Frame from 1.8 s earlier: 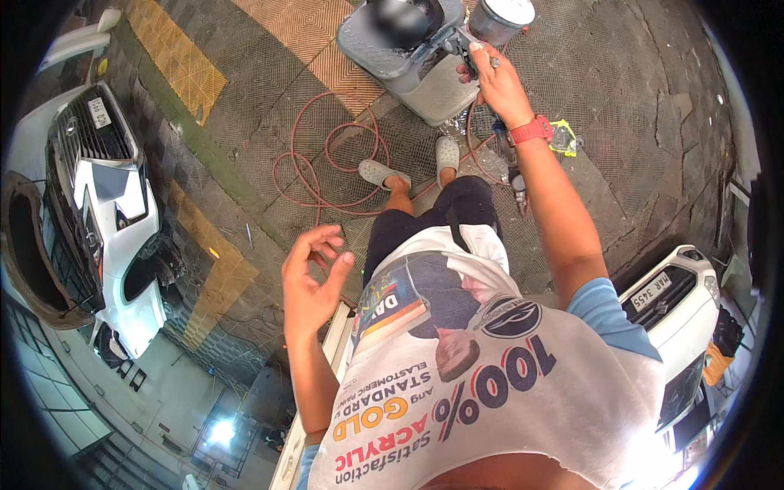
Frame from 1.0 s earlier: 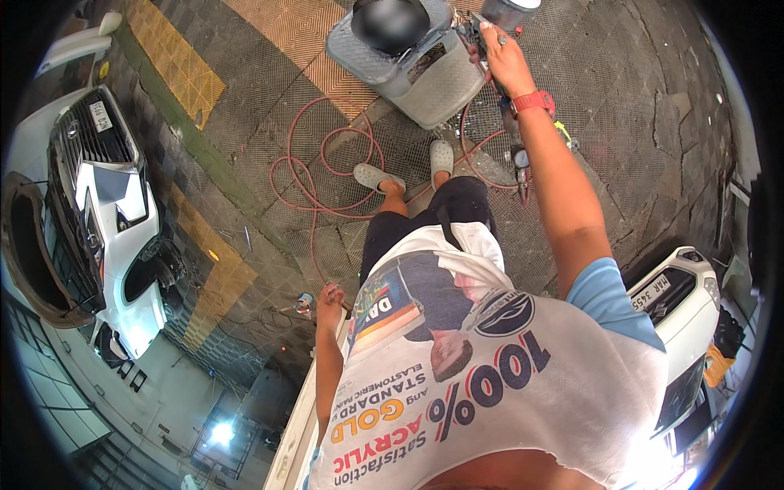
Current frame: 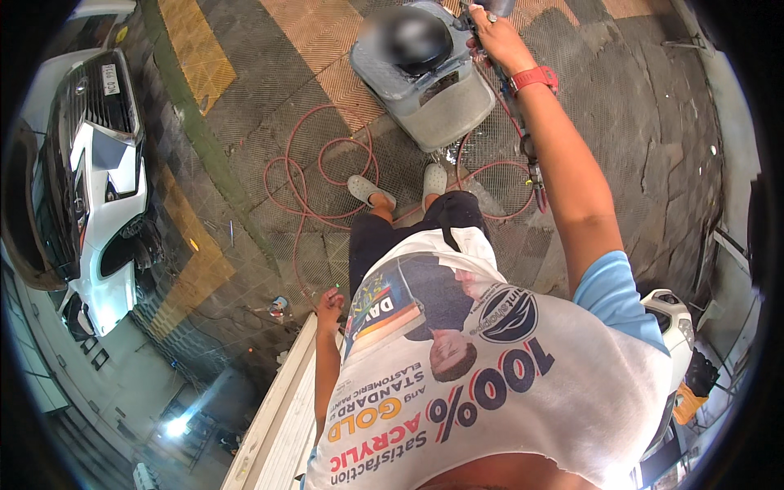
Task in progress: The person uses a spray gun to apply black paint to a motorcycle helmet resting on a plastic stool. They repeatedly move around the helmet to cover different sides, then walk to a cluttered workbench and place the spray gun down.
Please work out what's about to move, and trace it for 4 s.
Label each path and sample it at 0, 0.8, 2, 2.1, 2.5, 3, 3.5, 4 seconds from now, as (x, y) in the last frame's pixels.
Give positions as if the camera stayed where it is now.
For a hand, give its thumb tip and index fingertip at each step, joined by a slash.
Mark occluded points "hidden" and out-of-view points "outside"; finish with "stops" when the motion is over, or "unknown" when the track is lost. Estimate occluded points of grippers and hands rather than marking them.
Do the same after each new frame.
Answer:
metal spray gun with paint cup: (479, 12) outside (504, 49) (486, 57) (423, 29) (350, 76) (348, 50) (344, 80)
left hand: (340, 297)/(336, 288) (281, 251)/(279, 241) (233, 197)/(234, 192) (234, 194)/(235, 189) (219, 151)/(223, 144) (197, 111)/(204, 105) (185, 112)/(192, 105) (189, 106)/(196, 101)
right hand: (470, 4)/(468, 32) outside/(390, 7) (489, 35)/(477, 55) (463, 51)/(458, 65) (390, 27)/(405, 35) (320, 66)/(349, 67) (321, 42)/(345, 43) (322, 68)/(346, 69)

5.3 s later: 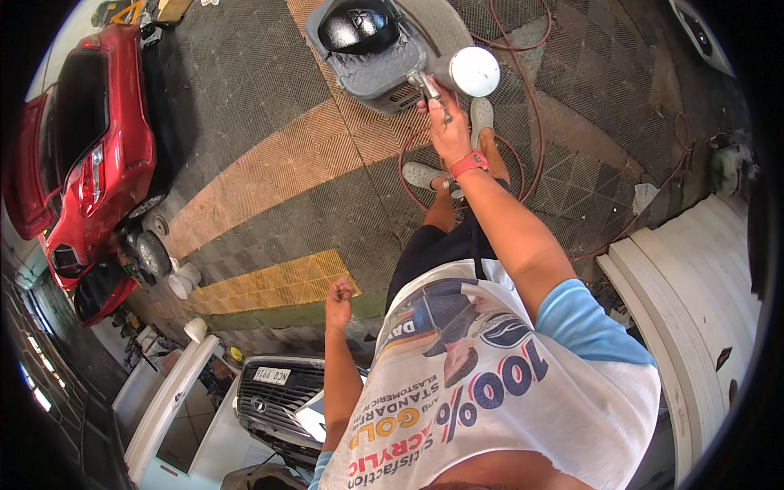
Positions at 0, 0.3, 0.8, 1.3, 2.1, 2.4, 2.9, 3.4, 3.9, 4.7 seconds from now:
metal spray gun with paint cup: (448, 78) (446, 78) (398, 83) (409, 81) (465, 23) (464, 10) outside outside outside outside
left hand: (348, 289)/(345, 278) (352, 296)/(349, 286) (351, 296)/(347, 287) (355, 299)/(351, 290) (365, 265)/(361, 256) (387, 239)/(383, 228) (415, 222)/(407, 207) (424, 214)/(416, 202) (428, 229)/(419, 217) (437, 239)/(428, 226)
right hand: (430, 101)/(430, 80) (427, 98)/(428, 79) (381, 107)/(385, 87) (395, 107)/(398, 86) (463, 39)/(450, 38) (474, 29)/(461, 28) outside outside/(450, 0) outside outside

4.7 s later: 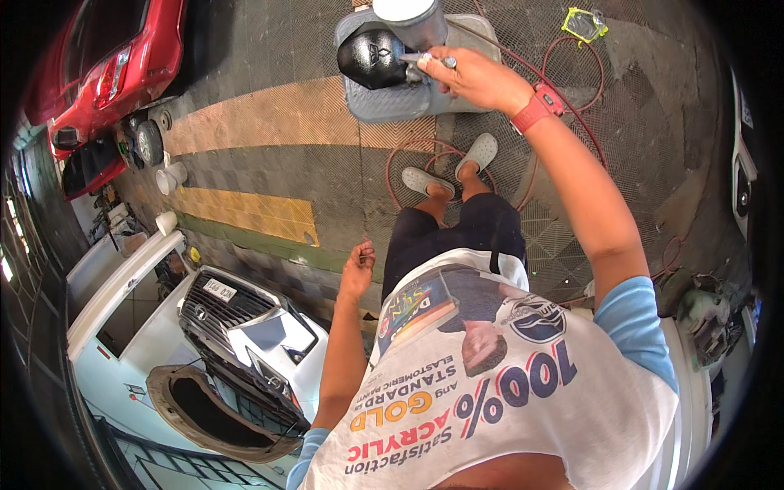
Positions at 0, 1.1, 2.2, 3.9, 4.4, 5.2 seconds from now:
metal spray gun with paint cup: (414, 37) (315, 47) (398, 74) outside outside outside
left hand: (370, 257)/(369, 243) (378, 281)/(375, 273) (474, 282)/(470, 274) (552, 247)/(540, 240) (584, 232)/(569, 222) (589, 206)/(572, 197)
right hand: (421, 65)/(433, 75) (307, 68)/(345, 78) (410, 111)/(411, 91) outside outside outside

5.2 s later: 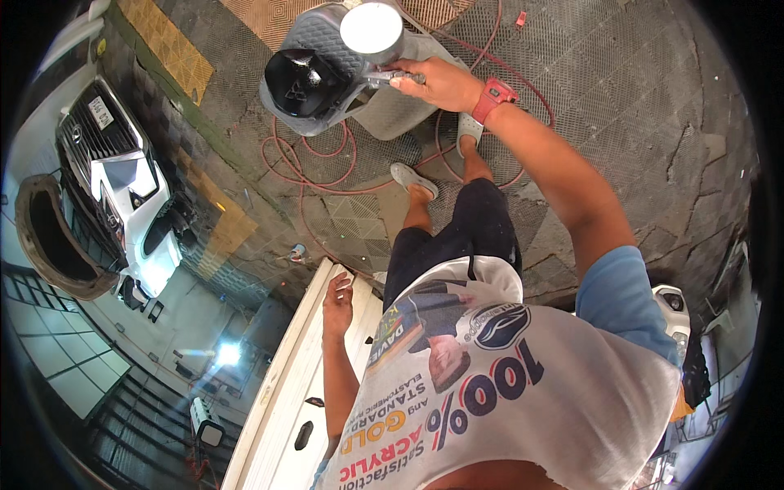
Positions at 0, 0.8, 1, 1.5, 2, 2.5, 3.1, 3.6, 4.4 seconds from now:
metal spray gun with paint cup: (377, 55) (460, 66) (483, 56) (405, 46) (365, 36) (364, 25) outside outside outside
left hand: (348, 289)/(344, 274) (393, 280)/(388, 268) (416, 287)/(413, 278) (465, 319)/(462, 311) (503, 226)/(493, 209) (519, 233)/(508, 221) (514, 223)/(502, 206) (517, 234)/(507, 219) (544, 218)/(535, 213)
right hand: (395, 84)/(393, 70) (462, 102)/(454, 74) (488, 95)/(486, 64) (429, 74)/(414, 55) (396, 42)/(384, 44) (393, 28)/(384, 35) outside/(308, 3) outside outside

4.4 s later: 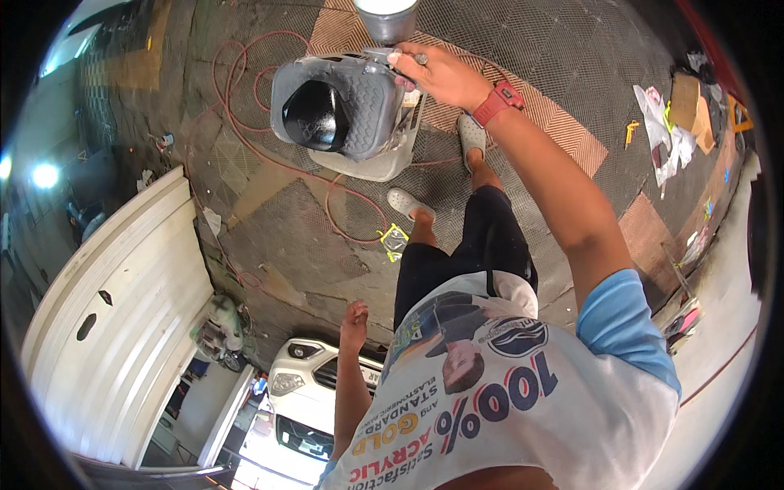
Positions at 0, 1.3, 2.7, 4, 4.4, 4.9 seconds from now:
metal spray gun with paint cup: (388, 34) (384, 41) outside (237, 79) (249, 72) (234, 124)
left hand: (364, 311)/(361, 302) (437, 309)/(430, 300) (551, 246)/(541, 243) (551, 96)/(544, 108) (555, 89)/(548, 102) (562, 72)/(554, 88)
right hand: (392, 59)/(394, 65) (391, 58)/(393, 57) outside (244, 60)/(258, 70) (249, 51)/(273, 59) (233, 111)/(257, 115)

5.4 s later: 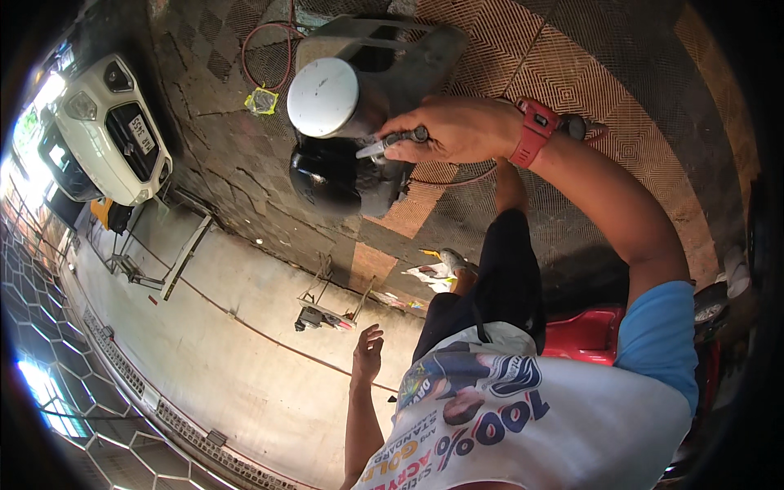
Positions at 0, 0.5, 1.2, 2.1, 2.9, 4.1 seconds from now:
metal spray gun with paint cup: (348, 122) (377, 181) (401, 253) (348, 305) (311, 280) (331, 316)
left hand: (378, 339)/(376, 327) (378, 331)/(376, 319) (375, 311)/(373, 301) (389, 305)/(389, 298) (339, 290)/(339, 284) (280, 259)/(282, 253)
right hand: (390, 159)/(382, 136) (416, 219)/(407, 184) (408, 288)/(406, 252) (345, 307)/(357, 287) (308, 284)/(320, 265) (312, 313)/(331, 284)

